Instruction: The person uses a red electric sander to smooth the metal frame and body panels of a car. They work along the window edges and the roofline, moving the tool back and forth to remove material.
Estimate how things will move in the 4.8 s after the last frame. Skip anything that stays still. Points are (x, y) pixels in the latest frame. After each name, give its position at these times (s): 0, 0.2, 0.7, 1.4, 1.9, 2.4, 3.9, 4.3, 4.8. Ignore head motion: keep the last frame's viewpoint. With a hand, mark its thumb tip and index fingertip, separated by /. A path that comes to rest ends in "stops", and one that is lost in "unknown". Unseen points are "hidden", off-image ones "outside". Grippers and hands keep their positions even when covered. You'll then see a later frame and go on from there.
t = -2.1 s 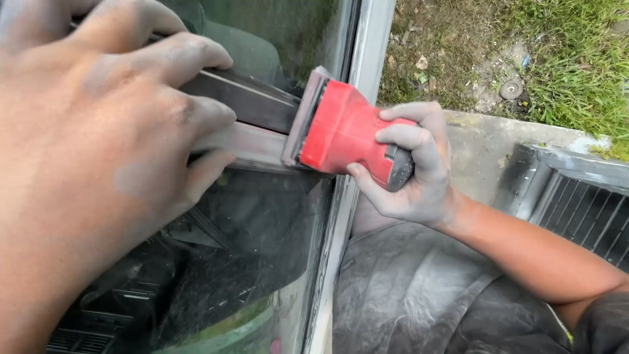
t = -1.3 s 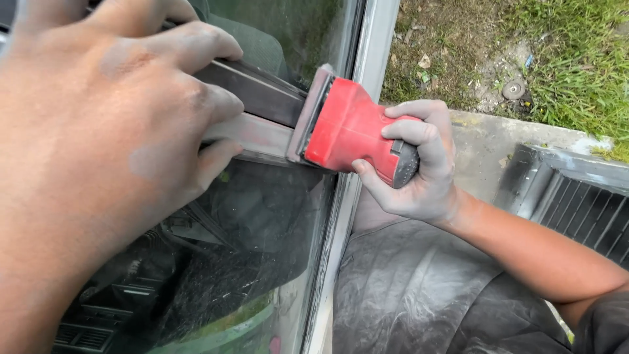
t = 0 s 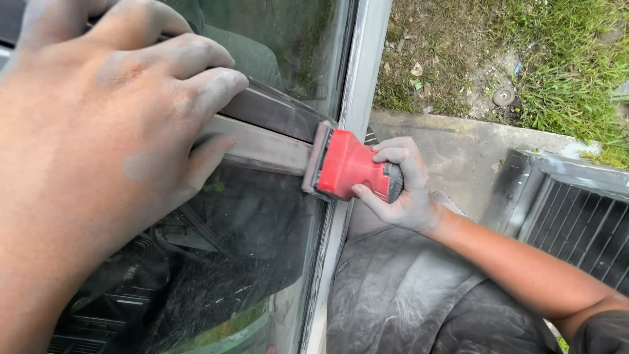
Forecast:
red electric sander: (351, 167) (344, 165) (338, 149) (357, 141) (358, 127) (360, 121) (362, 129) (361, 126) (363, 141)
left hand: (224, 136)/(214, 101) (241, 110)/(233, 82) (239, 84)/(238, 72) (227, 113)/(228, 69) (240, 115)/(239, 59) (231, 105)/(233, 67) (237, 102)/(227, 78) (235, 115)/(231, 78) (229, 104)/(232, 75)
right hand: (356, 186)/(378, 160) (349, 186)/(373, 162) (341, 176)/(369, 144) (364, 155)/(385, 131) (365, 143)/(388, 121) (364, 139)/(390, 115) (367, 141)/(390, 122) (367, 143)/(391, 122) (366, 154)/(387, 135)

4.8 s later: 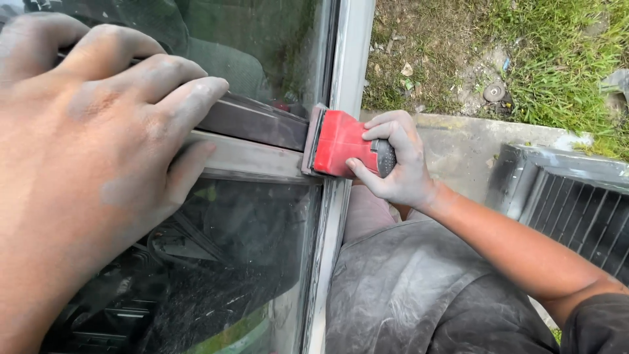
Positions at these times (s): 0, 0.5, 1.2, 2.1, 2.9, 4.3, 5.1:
red electric sander: (346, 147) (342, 147) (341, 151) (347, 155) (347, 163) (334, 175) (320, 188)
left hand: (203, 119)/(204, 90) (209, 130)/(213, 91) (209, 145)/(212, 90) (207, 145)/(213, 90) (206, 140)/(213, 87) (177, 131)/(184, 119) (156, 153)/(168, 144)
right hand: (350, 159)/(369, 139) (347, 163)/(366, 142) (347, 165)/(364, 144) (350, 168)/(367, 149) (349, 175)/(367, 158) (342, 185)/(357, 167) (331, 200)/(350, 182)

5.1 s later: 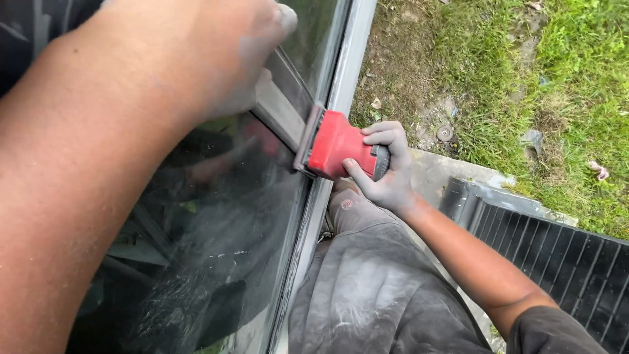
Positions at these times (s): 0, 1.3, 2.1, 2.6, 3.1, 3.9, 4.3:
red electric sander: (340, 148) (360, 125) (368, 117) (374, 145) (362, 141) (365, 160) (361, 164)
left hand: (226, 66)/(233, 64) (260, 59)/(257, 37) (279, 65)/(283, 29) (378, 181)/(389, 137) (401, 191)/(370, 151) (412, 176)/(364, 166) (415, 170)/(357, 179)
right hand: (349, 160)/(369, 143) (368, 132)/(384, 116) (375, 128)/(397, 111) (374, 153)/(392, 132) (378, 146)/(396, 116) (380, 184)/(370, 122) (382, 156)/(365, 141)

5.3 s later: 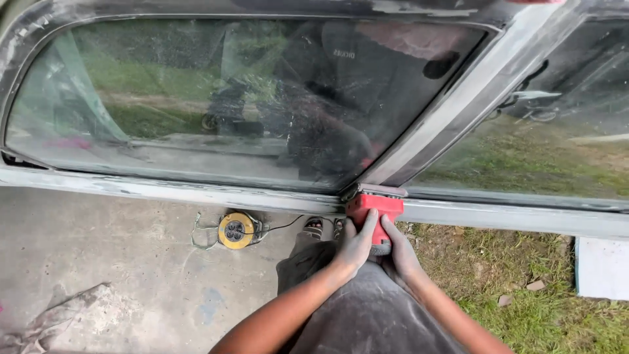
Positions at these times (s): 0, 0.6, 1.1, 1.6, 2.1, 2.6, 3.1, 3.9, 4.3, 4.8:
left hand: (384, 207)/(373, 219) (382, 204)/(375, 215) (379, 206)/(372, 212) (381, 210)/(374, 213) (390, 208)/(379, 222) (385, 204)/(375, 217) (384, 198)/(375, 211) (382, 196)/(364, 207) (383, 192)/(366, 204) (384, 197)/(370, 207)
right hand: (378, 214)/(367, 225) (386, 217)/(374, 225) (380, 213)/(369, 220) (377, 213)/(368, 222) (386, 215)/(370, 224) (384, 207)/(377, 223) (375, 200)/(369, 215) (379, 200)/(371, 217) (374, 193)/(364, 212) (378, 195)/(372, 209)

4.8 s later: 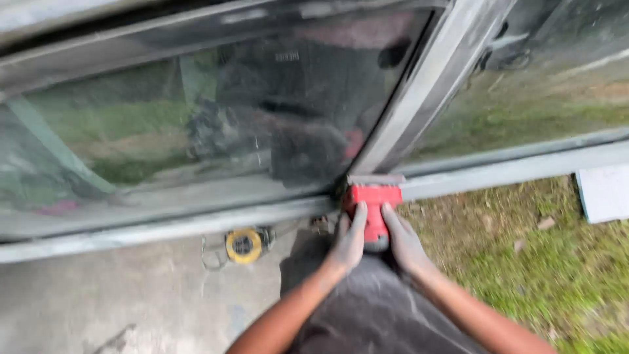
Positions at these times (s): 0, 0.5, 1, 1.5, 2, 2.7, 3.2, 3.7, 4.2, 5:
left hand: (372, 194)/(361, 204) (366, 184)/(362, 190) (372, 197)/(368, 206) (366, 192)/(363, 200) (375, 198)/(370, 209) (375, 196)/(366, 206) (368, 196)/(366, 207) (374, 194)/(369, 203) (373, 197)/(369, 208) (383, 195)/(377, 211)
right hand: (364, 196)/(364, 208) (358, 188)/(361, 203) (365, 198)/(364, 208) (358, 192)/(362, 202) (376, 201)/(380, 212) (367, 197)/(369, 206) (380, 201)/(375, 215) (366, 200)/(365, 212) (378, 198)/(377, 208) (384, 196)/(387, 206)

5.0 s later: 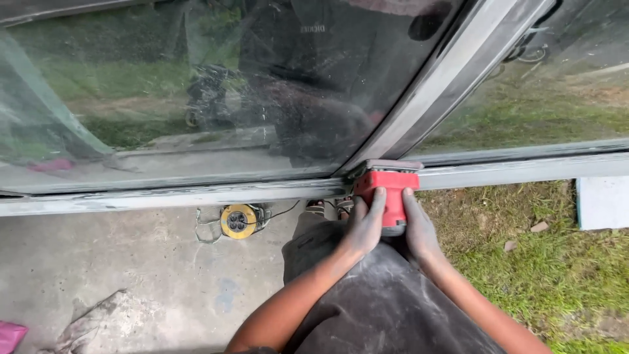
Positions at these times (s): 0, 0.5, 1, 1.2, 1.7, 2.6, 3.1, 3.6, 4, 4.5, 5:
red electric sander: (387, 196) (401, 200) (388, 193) (389, 193) (392, 189) stops
left hand: (390, 181)/(380, 196) (423, 203)/(400, 201) (383, 187)/(377, 196) (386, 185)/(378, 195) (390, 183)/(383, 192) (385, 187)/(386, 192) (388, 180)/(385, 190) (391, 179)/(386, 188) (389, 181)/(374, 190) (389, 182)/(383, 191) (395, 182)/(388, 192)
right hand: (391, 181)/(391, 192) (404, 203)/(403, 206) (393, 191)/(394, 207) (399, 191)/(398, 201) (402, 185)/(399, 197) (384, 226)/(402, 199) (386, 219)/(401, 195) (387, 214)/(406, 188) (383, 217)/(398, 195) (386, 217)/(403, 194) (393, 214)/(406, 194)

